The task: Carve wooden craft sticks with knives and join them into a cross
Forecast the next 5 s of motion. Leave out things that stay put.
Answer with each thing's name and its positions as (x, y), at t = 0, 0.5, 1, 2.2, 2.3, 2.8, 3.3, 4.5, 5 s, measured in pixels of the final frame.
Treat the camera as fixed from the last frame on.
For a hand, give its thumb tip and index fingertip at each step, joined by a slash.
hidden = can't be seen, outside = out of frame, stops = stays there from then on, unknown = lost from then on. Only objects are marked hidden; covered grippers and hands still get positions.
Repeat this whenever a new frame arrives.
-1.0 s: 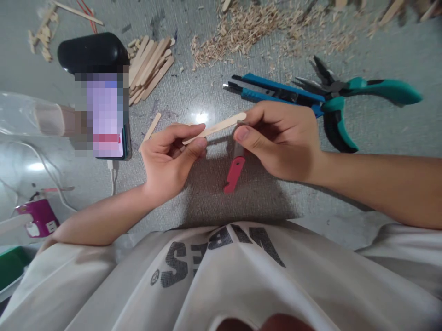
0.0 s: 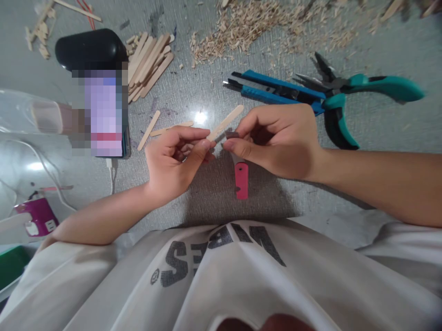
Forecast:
slotted wooden craft stick: (218, 131) (220, 132) (221, 132) (224, 130) (226, 133) (223, 133) (225, 138) (242, 229) (201, 135)
pink-handled folding knife: (240, 166) (241, 163) (240, 170) (239, 175) (240, 176) (241, 173) (247, 172) (227, 162) (227, 162)
plain wooden craft stick: (148, 131) (148, 131) (148, 131) (148, 131) (148, 131) (148, 131) (148, 131) (144, 137) (180, 62)
left hand: (216, 140)/(206, 139) (215, 142)/(211, 140) (216, 148)/(212, 137) (226, 149)/(214, 139) (228, 149)/(214, 141) (220, 149)/(208, 129) (221, 155)/(205, 115) (230, 232)/(224, 230) (197, 154)/(205, 167)
right hand: (218, 149)/(240, 149) (213, 140)/(244, 142) (210, 153)/(236, 150) (207, 156)/(232, 154) (208, 157)/(231, 155) (212, 152)/(234, 154) (213, 157)/(235, 153) (157, 124)/(161, 125) (202, 82)/(195, 82)

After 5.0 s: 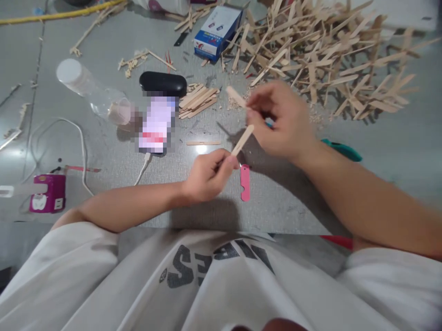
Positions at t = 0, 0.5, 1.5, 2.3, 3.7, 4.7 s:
slotted wooden craft stick: (238, 147) (238, 146) (239, 148) (247, 152) (242, 155) (229, 138)
plain wooden craft stick: (244, 104) (269, 159) (271, 155) hidden hidden (229, 170)
left hand: (237, 157)/(231, 172) (236, 153)/(233, 165) (233, 160)/(234, 170) (243, 153)/(242, 160) (239, 156)/(227, 172) (239, 141)/(226, 168)
right hand: (243, 117)/(239, 116) (258, 174)/(254, 173) (264, 163)/(256, 171) (249, 159)/(239, 162) (245, 159)/(244, 164) (248, 169)/(252, 168)

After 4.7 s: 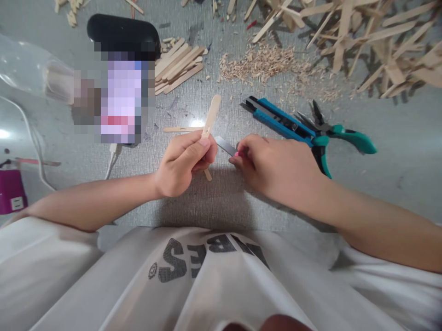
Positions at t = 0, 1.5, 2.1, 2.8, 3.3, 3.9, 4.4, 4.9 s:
slotted wooden craft stick: (208, 128) (228, 146) (230, 148) (229, 146) (230, 144) (228, 141) (231, 149) (232, 149)
pink-handled folding knife: (239, 154) (246, 165) (256, 179) (256, 178) (257, 172) (256, 174) (256, 185) (260, 190)
left hand: (219, 134)/(205, 167) (244, 162)/(226, 173) (249, 163)/(213, 183) (244, 157)/(213, 179) (244, 155)/(229, 172) (231, 147)/(215, 169) (231, 161)/(205, 178) (232, 159)/(206, 180)
right hand: (238, 160)/(244, 157) (231, 153)/(243, 161) (224, 157)/(239, 162) (224, 156)/(237, 161) (230, 143)/(244, 153) (236, 151)/(243, 157) (232, 164)/(240, 167) (229, 160)/(246, 164)

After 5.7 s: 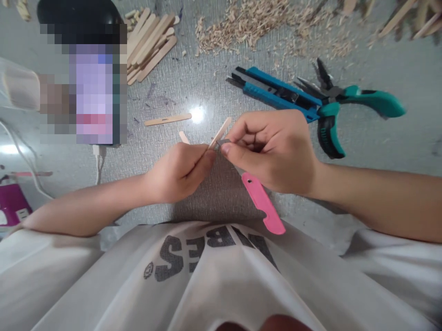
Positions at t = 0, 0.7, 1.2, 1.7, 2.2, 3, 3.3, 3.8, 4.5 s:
slotted wooden craft stick: (217, 139) (221, 138) (224, 166) (225, 168) (222, 148) (215, 134) stops
pink-handled folding knife: (249, 181) (252, 179) (235, 184) (231, 187) (239, 188) (243, 180) (232, 184) (245, 178) (246, 182)
left hand: (214, 154)/(196, 176) (220, 149)/(195, 172) (216, 174)/(194, 176) (217, 177)/(198, 180) (214, 157)/(198, 180) (215, 148)/(203, 172) (221, 149)/(203, 174) (220, 147)/(205, 174) (211, 154)/(198, 175)
right hand: (215, 153)/(240, 158) (217, 151)/(228, 160) (222, 177)/(233, 180) (219, 180)/(229, 184) (217, 163)/(226, 171) (207, 155)/(232, 156) (201, 160)/(228, 159) (209, 154)/(233, 151) (208, 156)/(232, 157)

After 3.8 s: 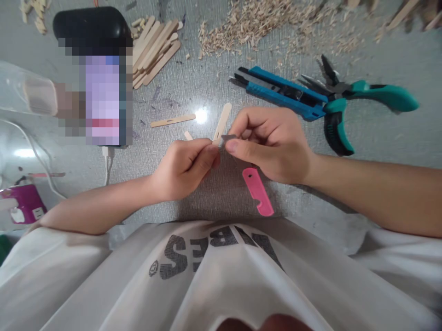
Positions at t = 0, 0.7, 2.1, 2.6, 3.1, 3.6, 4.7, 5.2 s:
pink-handled folding knife: (249, 176) (251, 180) (245, 182) (236, 183) (250, 176) (257, 169) (252, 169) (250, 168)
left hand: (224, 145)/(209, 172) (215, 153)/(203, 174) (219, 147)/(205, 170) (220, 143)/(203, 169) (213, 141)/(201, 168) (213, 143)/(202, 168) (214, 141)/(206, 167) (223, 134)/(217, 140)
right hand: (214, 153)/(238, 149) (212, 155)/(236, 155) (212, 152)/(236, 152) (207, 151)/(234, 153) (211, 150)/(232, 153) (214, 140)/(231, 149) (213, 138)/(236, 144) (216, 146)/(239, 146)

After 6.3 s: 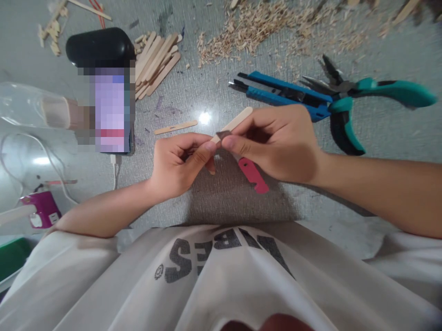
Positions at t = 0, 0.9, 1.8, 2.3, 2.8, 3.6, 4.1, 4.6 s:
slotted wooden craft stick: (224, 133) (225, 132) (220, 132) (222, 133) (178, 111) (189, 120) (213, 129) (218, 135)
pink-handled folding knife: (245, 165) (247, 166) (251, 159) (250, 151) (254, 168) (237, 163) stops
plain wooden craft stick: (209, 168) (209, 168) (209, 168) (209, 168) (209, 168) (221, 156) (231, 147) (231, 147)
left hand: (223, 141)/(221, 154) (229, 144)/(222, 154) (225, 139)/(219, 152) (223, 144)/(220, 156) (179, 120)/(184, 145) (188, 123)/(195, 143) (211, 140)/(210, 155) (212, 149)/(213, 169)
right hand: (211, 147)/(228, 149) (211, 147)/(230, 153) (219, 134)/(241, 143) (231, 120)/(244, 133) (221, 138)/(238, 141) (210, 165)/(223, 171) (246, 164)/(236, 168) (251, 160)/(237, 171)

